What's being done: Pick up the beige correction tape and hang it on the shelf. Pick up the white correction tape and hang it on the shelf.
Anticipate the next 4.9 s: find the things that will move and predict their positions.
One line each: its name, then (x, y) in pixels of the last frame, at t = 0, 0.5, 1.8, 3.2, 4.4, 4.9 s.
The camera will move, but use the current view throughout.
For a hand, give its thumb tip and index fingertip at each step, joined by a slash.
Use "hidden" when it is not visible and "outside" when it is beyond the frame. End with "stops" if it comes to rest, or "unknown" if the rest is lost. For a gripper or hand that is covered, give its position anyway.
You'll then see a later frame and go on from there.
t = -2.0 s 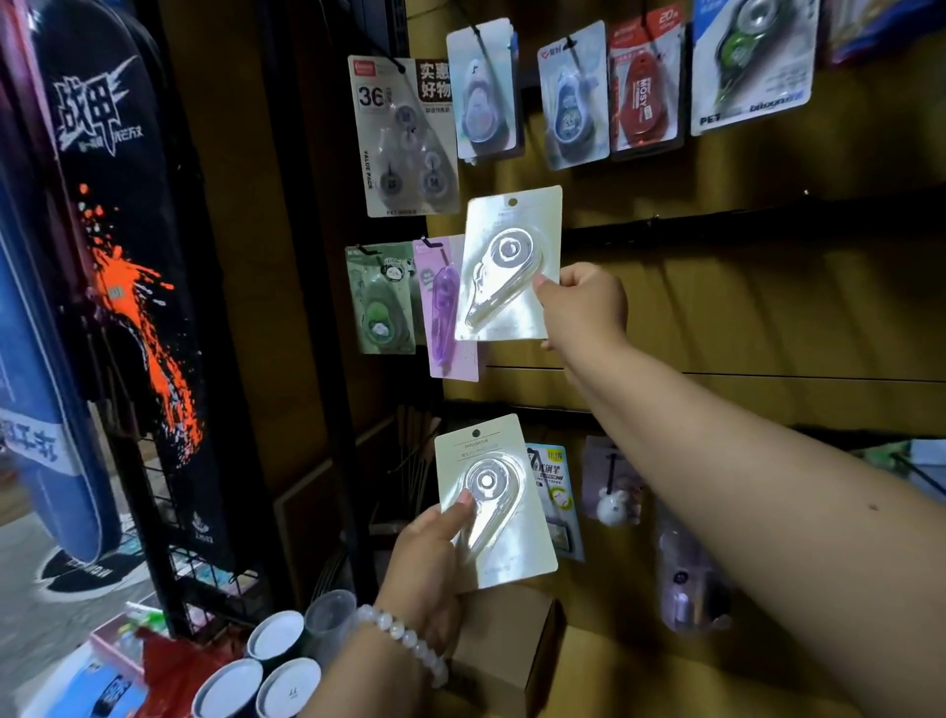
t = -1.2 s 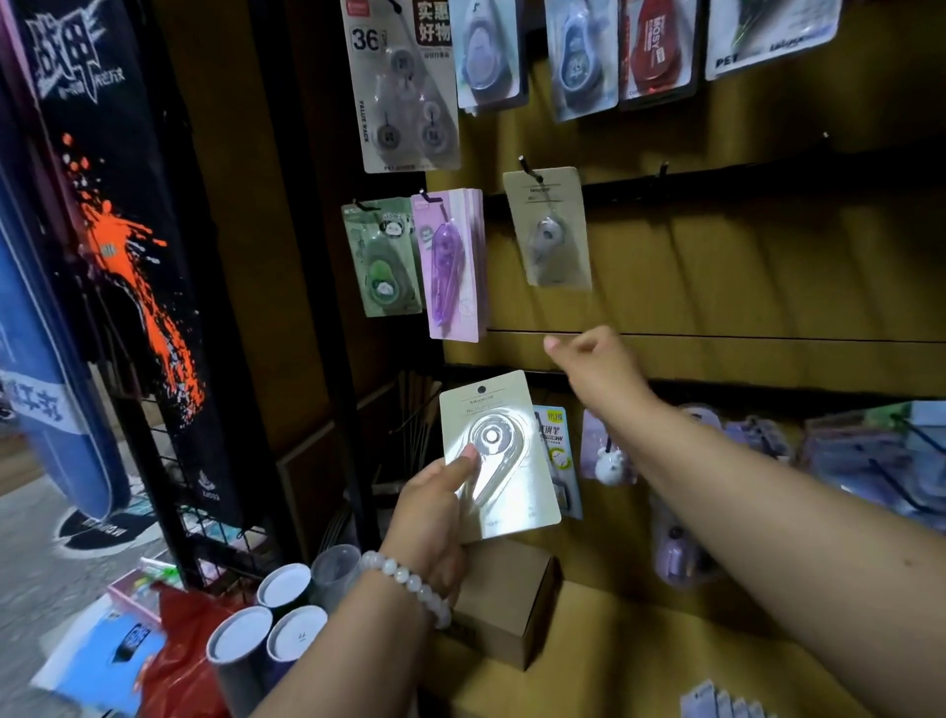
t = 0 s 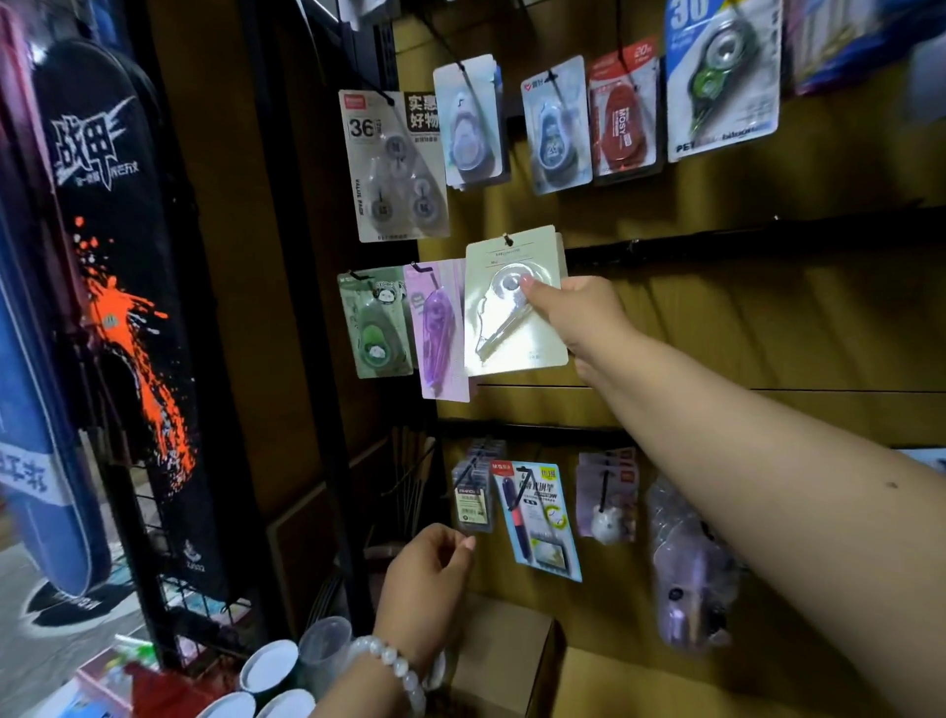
left hand: (468, 533)/(470, 555) (481, 545)/(480, 568) outside outside outside outside
right hand: (518, 278)/(523, 290) (534, 305)/(548, 331) outside outside outside outside

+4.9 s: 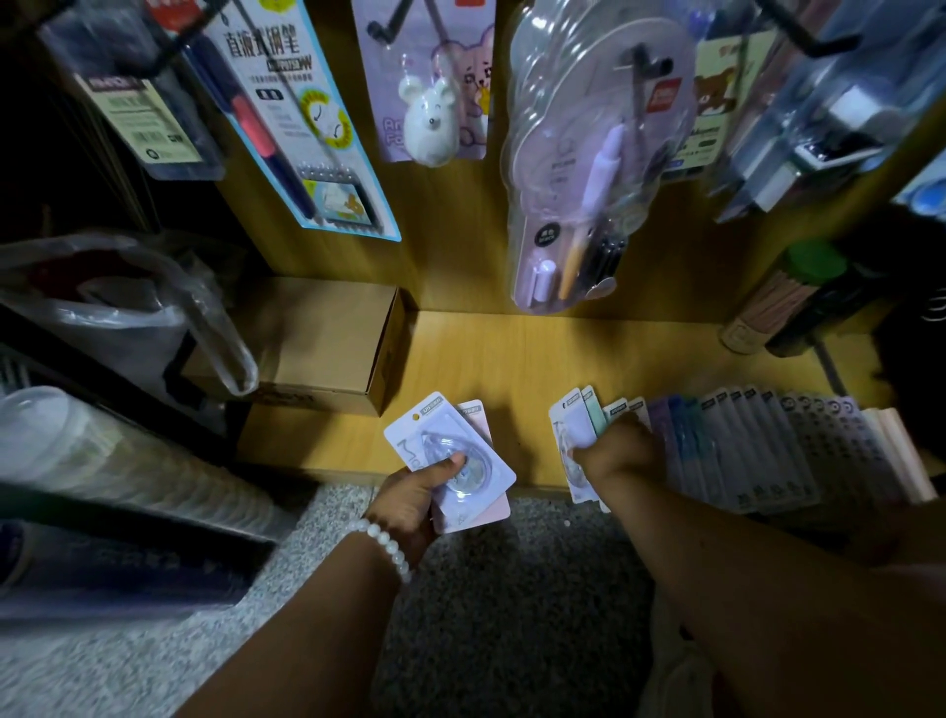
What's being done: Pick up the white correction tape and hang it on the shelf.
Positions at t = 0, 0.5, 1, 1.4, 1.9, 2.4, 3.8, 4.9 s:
lavender correction tape pack: (449, 459) (417, 460) (327, 451) (251, 466) outside hidden hidden hidden
pink correction tape pack: (480, 429) (456, 515) (423, 565) (397, 605) outside hidden hidden hidden
lavender correction tape pack: (573, 441) (541, 414) (455, 420) (422, 408) (392, 320) hidden hidden hidden
mint green correction tape pack: (594, 410) (573, 393) (374, 443) (307, 469) hidden hidden hidden hidden
left hand: (465, 459)/(468, 449) (445, 459)/(433, 450) (423, 461)/(415, 443) (366, 460)/(384, 421) (84, 418)/(273, 329) unknown
right hand: (565, 431)/(617, 426) (535, 417)/(548, 423) (465, 420)/(453, 421) (426, 419)/(409, 407) (417, 311)/(382, 313) unknown

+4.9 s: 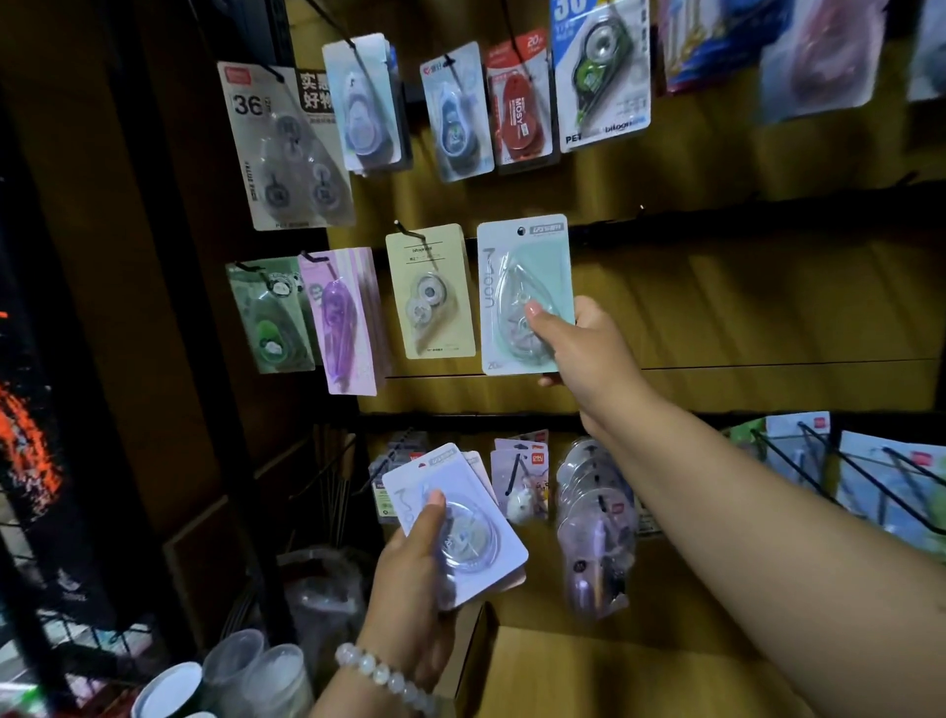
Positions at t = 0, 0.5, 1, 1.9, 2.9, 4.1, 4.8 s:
lavender correction tape pack: (455, 526) (463, 527) (485, 559) (529, 298) (530, 289) (529, 263) hidden
pink correction tape pack: (480, 474) (486, 472) (481, 497) (471, 544) (461, 546) (536, 370) (529, 283)
left hand: (451, 492)/(471, 500) (457, 496)/(476, 504) (489, 533)/(497, 525) (467, 525)/(476, 524) (457, 525)/(465, 524) (457, 550)/(469, 558) (472, 553)/(478, 562)
right hand: (531, 296)/(535, 298) (537, 296)/(546, 319) (495, 544)/(509, 558) (533, 297)/(532, 288) (535, 316)/(545, 339) (531, 370)/(548, 390) (537, 280)/(536, 298)

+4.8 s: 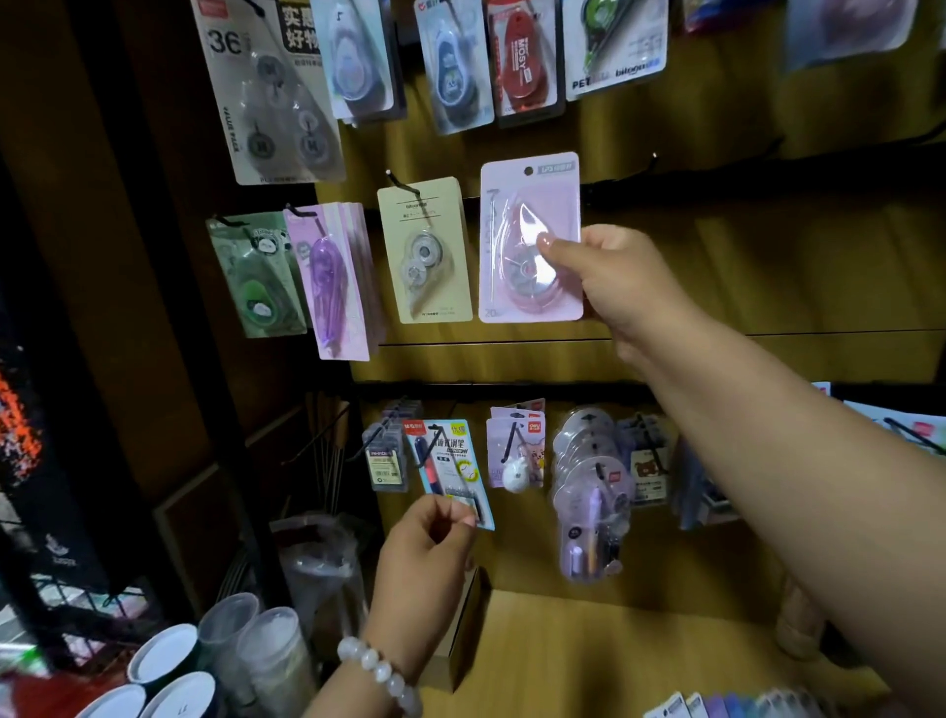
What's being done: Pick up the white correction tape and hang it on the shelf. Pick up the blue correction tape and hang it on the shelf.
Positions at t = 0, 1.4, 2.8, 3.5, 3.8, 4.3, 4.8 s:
pink correction tape pack: (531, 238) (520, 256) stops
white pack with blue correction tape: (665, 708) (665, 708) (665, 708) outside outside (592, 687) (518, 654)
white pack with yellow correction tape: (696, 706) (696, 706) (696, 706) (679, 675) (665, 677) outside outside
left hand: (467, 520)/(474, 529) (475, 537)/(481, 548) (603, 707)/(594, 704) outside outside (564, 695)/(531, 716) (489, 634)/(502, 643)
right hand: (539, 235)/(538, 255) (543, 367)/(545, 397) (700, 684)/(719, 714) outside outside outside/(610, 707) (528, 646)/(530, 645)

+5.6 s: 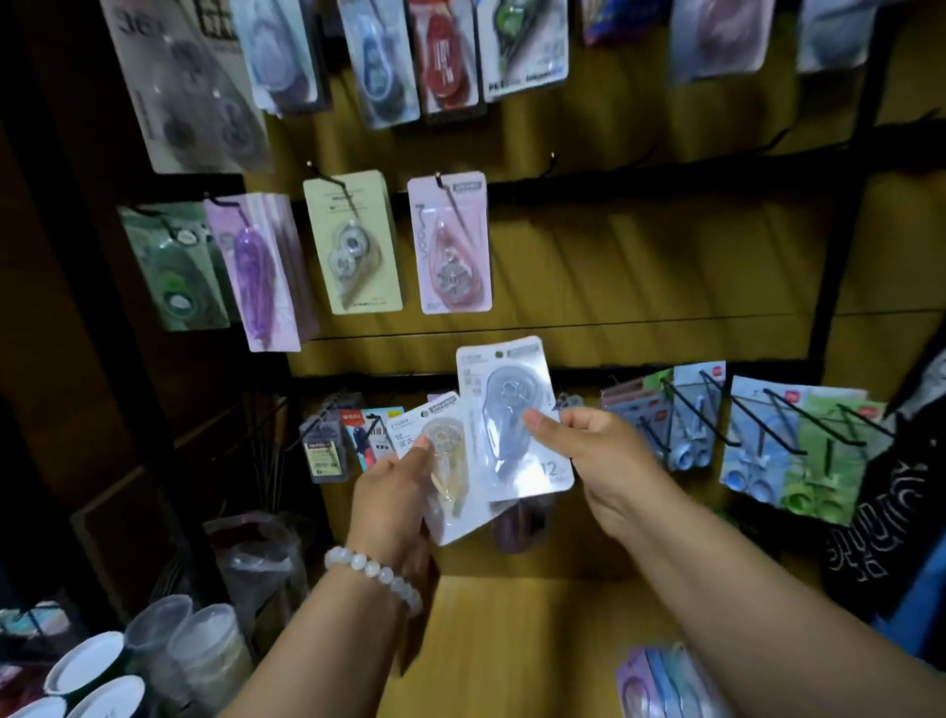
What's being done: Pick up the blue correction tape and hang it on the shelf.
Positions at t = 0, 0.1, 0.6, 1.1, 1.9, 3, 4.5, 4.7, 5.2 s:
white pack with blue correction tape: (513, 417) (533, 341) (551, 212) (547, 191) (547, 191) hidden hidden hidden hidden
white pack with yellow correction tape: (448, 468) (455, 456) (470, 459) (468, 465) (558, 283) (539, 234) hidden hidden hidden
purple correction tape pack: (637, 685) (637, 685) (637, 685) (637, 685) (637, 685) (637, 685) (637, 685) (641, 704) (579, 686)
blue correction tape pack: (661, 682) (661, 682) (661, 682) (661, 682) (661, 682) (661, 682) (661, 682) (659, 679) (608, 666)
left hand: (434, 436)/(441, 453) (433, 428)/(444, 440) (448, 435)/(456, 443) (448, 435)/(455, 446) (458, 451)/(459, 471) (465, 491)/(459, 505) (580, 700)/(572, 707) (576, 701)/(566, 709) (598, 666)/(589, 714)
right hand: (518, 416)/(528, 433) (536, 347)/(548, 368) (555, 222)/(572, 246) (554, 288)/(586, 293) (554, 269)/(554, 285) (547, 227)/(543, 263) (655, 691)/outside outside/(677, 715) outside

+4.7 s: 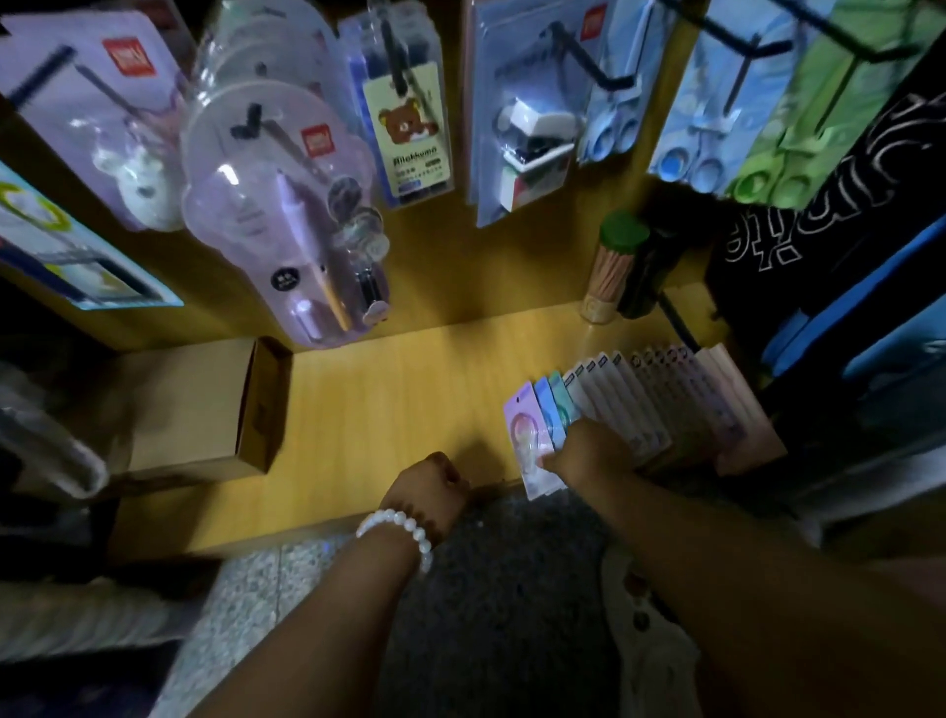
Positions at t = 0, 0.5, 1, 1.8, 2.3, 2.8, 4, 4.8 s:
purple correction tape pack: (531, 440) (464, 451) (449, 469) (372, 500) (195, 591) hidden hidden hidden
blue correction tape pack: (548, 410) (496, 420) (474, 428) hidden hidden hidden hidden hidden
teal correction tape pack: (565, 400) (565, 400) (558, 430) (449, 423) (345, 509) (218, 506) hidden hidden
left hand: (462, 470)/(453, 473) (484, 437)/(477, 468) (461, 458)/(461, 455) (400, 467)/(401, 461) (290, 514)/(306, 488) (38, 540)/(167, 463) unknown
right hand: (534, 454)/(565, 436) (503, 478)/(504, 472) (578, 430)/(599, 431) (491, 431)/(500, 441) (383, 503)/(408, 525) (222, 542)/(254, 523) unknown

